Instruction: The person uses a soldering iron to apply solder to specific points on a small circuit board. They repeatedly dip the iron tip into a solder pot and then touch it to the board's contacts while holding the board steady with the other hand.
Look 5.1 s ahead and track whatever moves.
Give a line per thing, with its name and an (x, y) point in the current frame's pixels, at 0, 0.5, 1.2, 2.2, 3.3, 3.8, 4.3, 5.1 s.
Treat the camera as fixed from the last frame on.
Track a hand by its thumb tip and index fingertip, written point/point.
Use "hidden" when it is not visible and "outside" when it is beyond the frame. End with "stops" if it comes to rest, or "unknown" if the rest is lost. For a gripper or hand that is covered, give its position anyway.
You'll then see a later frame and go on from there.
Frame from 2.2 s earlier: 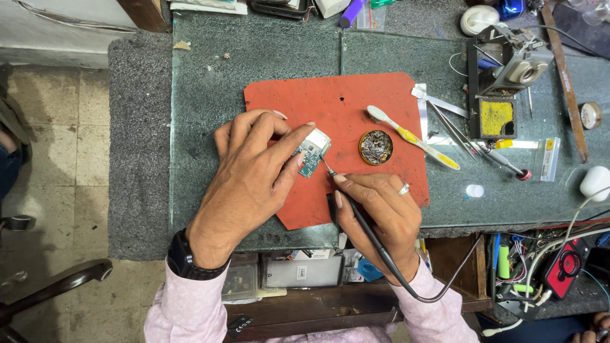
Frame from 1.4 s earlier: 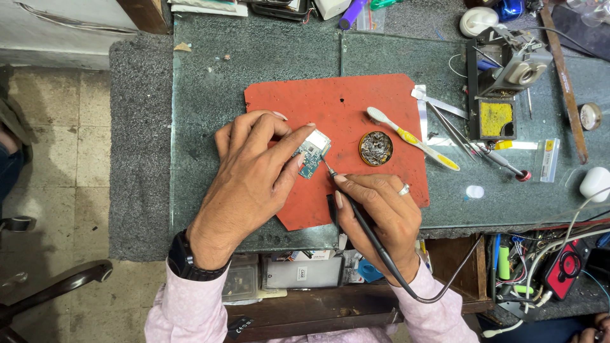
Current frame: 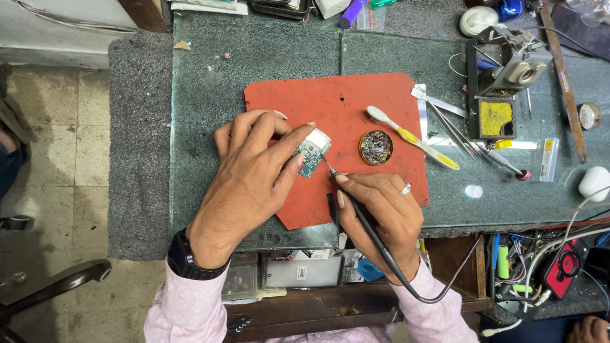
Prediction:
black corded soldering iron: (369, 229) (368, 229) (370, 229) (369, 228) (366, 227) (367, 228) (366, 227) (410, 213)
left hand: (301, 163)/(312, 129) (301, 163)/(312, 129) (303, 164)/(312, 128) (320, 192)/(301, 135) (317, 186)/(308, 142) (318, 186)/(308, 143) (318, 186)/(307, 142) (316, 185)/(315, 139)
right hand: (341, 193)/(342, 180) (342, 193)/(340, 179) (344, 192)/(345, 179) (342, 194)/(344, 178) (341, 190)/(342, 175) (342, 191)/(343, 176) (342, 192)/(343, 177) (390, 171)/(392, 161)

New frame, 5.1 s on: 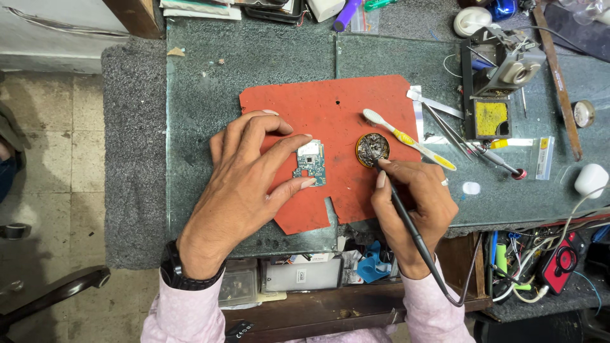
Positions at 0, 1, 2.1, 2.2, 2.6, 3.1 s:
black corded soldering iron: (405, 217) (393, 223) (360, 231) stops
right hand: (384, 175)/(386, 165) (370, 188)/(374, 174) (336, 199)/(337, 184) stops

